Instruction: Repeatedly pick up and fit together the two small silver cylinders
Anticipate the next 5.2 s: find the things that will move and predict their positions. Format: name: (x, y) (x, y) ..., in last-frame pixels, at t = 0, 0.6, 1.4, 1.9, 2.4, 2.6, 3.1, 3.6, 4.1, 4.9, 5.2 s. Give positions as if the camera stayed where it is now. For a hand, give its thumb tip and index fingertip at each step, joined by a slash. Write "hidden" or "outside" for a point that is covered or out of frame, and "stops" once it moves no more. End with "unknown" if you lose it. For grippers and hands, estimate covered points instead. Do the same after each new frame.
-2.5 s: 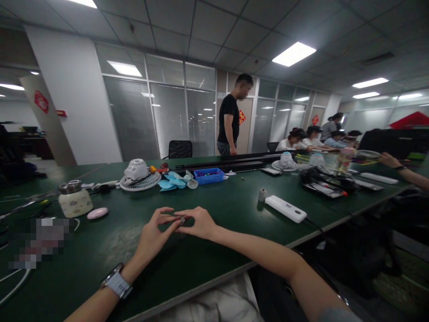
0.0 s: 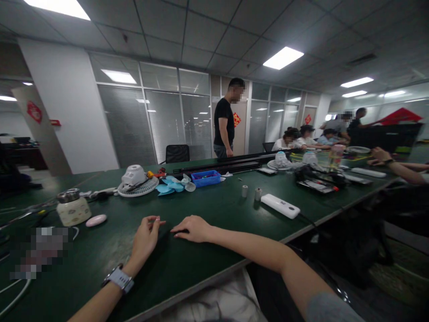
small silver cylinder: (258, 194) (258, 194) hidden hidden hidden hidden (256, 192) (210, 205) (182, 228) (179, 230) (180, 231)
tiny dark screw: (172, 232) (204, 194) (241, 183) (243, 183) (244, 183) hidden hidden hidden hidden hidden hidden
left hand: (160, 217)/(157, 219) (162, 218)/(158, 220) (163, 218)/(160, 220) (164, 219)/(161, 220) (165, 219)/(162, 221) (166, 220)/(162, 221) (166, 220)/(162, 221) (172, 221)/(165, 218) (179, 222)/(174, 216) (174, 229)/(167, 221) (174, 229)/(169, 221)
right hand: (174, 238)/(170, 233) (208, 199)/(204, 197) (244, 184)/(242, 183) (245, 184)/(244, 183) (245, 185)/(246, 183) (246, 187)/(251, 181) (254, 195)/(254, 189) (206, 216)/(207, 207) (175, 242)/(174, 217) (176, 243)/(177, 225) (176, 243)/(177, 226)

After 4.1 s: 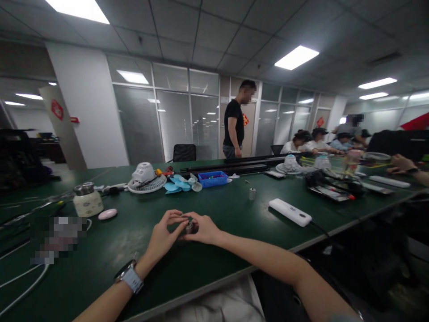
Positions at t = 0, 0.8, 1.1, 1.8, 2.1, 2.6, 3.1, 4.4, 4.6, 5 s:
small silver cylinder: (190, 227) (188, 228) (188, 229) (189, 229) (189, 228) (215, 209) (239, 200) (258, 194) (259, 193) hidden
right hand: (181, 241)/(181, 215) (182, 242)/(184, 224) (183, 242)/(184, 225) (183, 241)/(184, 224) (185, 240)/(184, 224) (212, 218)/(211, 208) (237, 208)/(234, 201) (256, 198)/(261, 190) (257, 197)/(259, 189) (249, 196)/(254, 187)

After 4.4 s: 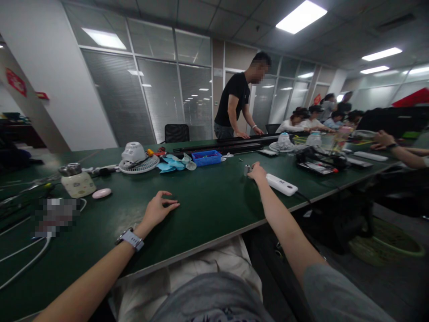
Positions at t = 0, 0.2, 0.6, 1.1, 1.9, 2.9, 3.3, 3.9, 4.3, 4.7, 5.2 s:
tiny dark screw: hidden hidden hidden hidden (175, 203) (251, 164) (252, 164) (251, 165) hidden hidden hidden
left hand: (179, 203)/(171, 196) (179, 203)/(171, 196) (179, 204)/(171, 196) (173, 194)/(166, 192) (157, 191)/(153, 190) (161, 192)/(156, 190) (163, 192)/(157, 191) (164, 193)/(158, 192) (164, 193)/(158, 192) (164, 194)/(160, 192) (166, 194)/(162, 192)
right hand: (248, 174)/(254, 167) (249, 174)/(252, 166) (242, 172)/(247, 164) (244, 168)/(247, 164) (196, 188)/(192, 182) (253, 165)/(252, 165) (254, 165)/(252, 164) (252, 165)/(251, 164) (245, 162)/(250, 161) (243, 168)/(247, 166) (238, 166)/(242, 162)

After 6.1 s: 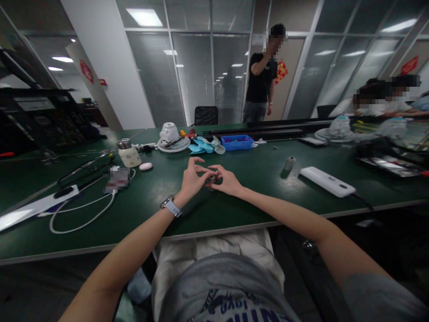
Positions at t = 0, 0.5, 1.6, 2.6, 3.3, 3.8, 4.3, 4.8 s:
small silver cylinder: (212, 178) (214, 180) (276, 158) stops
small silver cylinder: (289, 165) (289, 165) (289, 165) (289, 165) (289, 165) (289, 165) (290, 164) (265, 164)
tiny dark screw: hidden hidden (202, 184) (276, 150) (276, 151) (277, 152) hidden hidden
left hand: (211, 172)/(202, 162) (205, 182)/(200, 172) (192, 172)/(191, 171) (192, 176)/(196, 177) (193, 177)/(197, 178) (194, 177)/(198, 178) stops
right hand: (208, 187)/(208, 169) (209, 188)/(208, 178) (219, 174)/(218, 167) (277, 149)/(279, 150) (276, 151)/(278, 152) (273, 157)/(277, 153) (285, 164)/(286, 156) (258, 171)/(257, 165)

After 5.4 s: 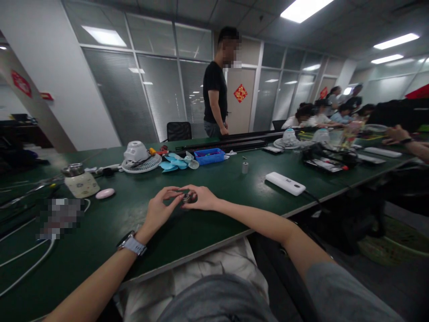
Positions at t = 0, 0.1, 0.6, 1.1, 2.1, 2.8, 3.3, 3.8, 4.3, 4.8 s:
small silver cylinder: (188, 198) (187, 197) (187, 199) (197, 195) hidden (254, 173) stops
tiny dark screw: hidden hidden hidden (176, 206) (176, 206) (176, 207) (257, 159) (256, 164) (255, 166) hidden
left hand: (183, 197)/(179, 190) (184, 196)/(180, 188) (178, 198)/(169, 191) (173, 197)/(169, 191) (162, 201)/(166, 196) (158, 201)/(161, 193) (160, 201)/(164, 194) (160, 202)/(164, 194) stops
right hand: (182, 209)/(179, 191) (182, 209)/(179, 191) (184, 209)/(182, 190) (199, 204)/(196, 193) (241, 160)/(242, 153) (180, 206)/(174, 206) (257, 159)/(258, 157) (256, 164)/(256, 162) (255, 167)/(255, 165) (253, 169)/(256, 161)

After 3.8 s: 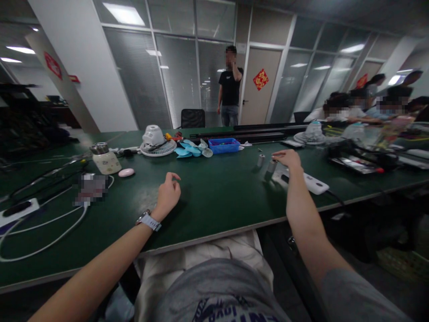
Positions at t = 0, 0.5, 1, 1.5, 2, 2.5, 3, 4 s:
small silver cylinder: (261, 160) (261, 160) (261, 160) (259, 161) (201, 183) (199, 185) (199, 186) (250, 162)
left hand: (175, 185)/(179, 178) (176, 186)/(180, 179) (177, 186)/(181, 180) (178, 187)/(182, 181) (193, 182)/(190, 173) (203, 182)/(193, 163) (193, 185)/(185, 171) (188, 181)/(185, 178)
right hand: (273, 158)/(274, 156) (272, 160)/(272, 158) (269, 162)/(273, 154) (254, 158)/(260, 158) (198, 190)/(203, 182) (196, 193)/(201, 184) (196, 194)/(199, 184) (248, 162)/(250, 158)

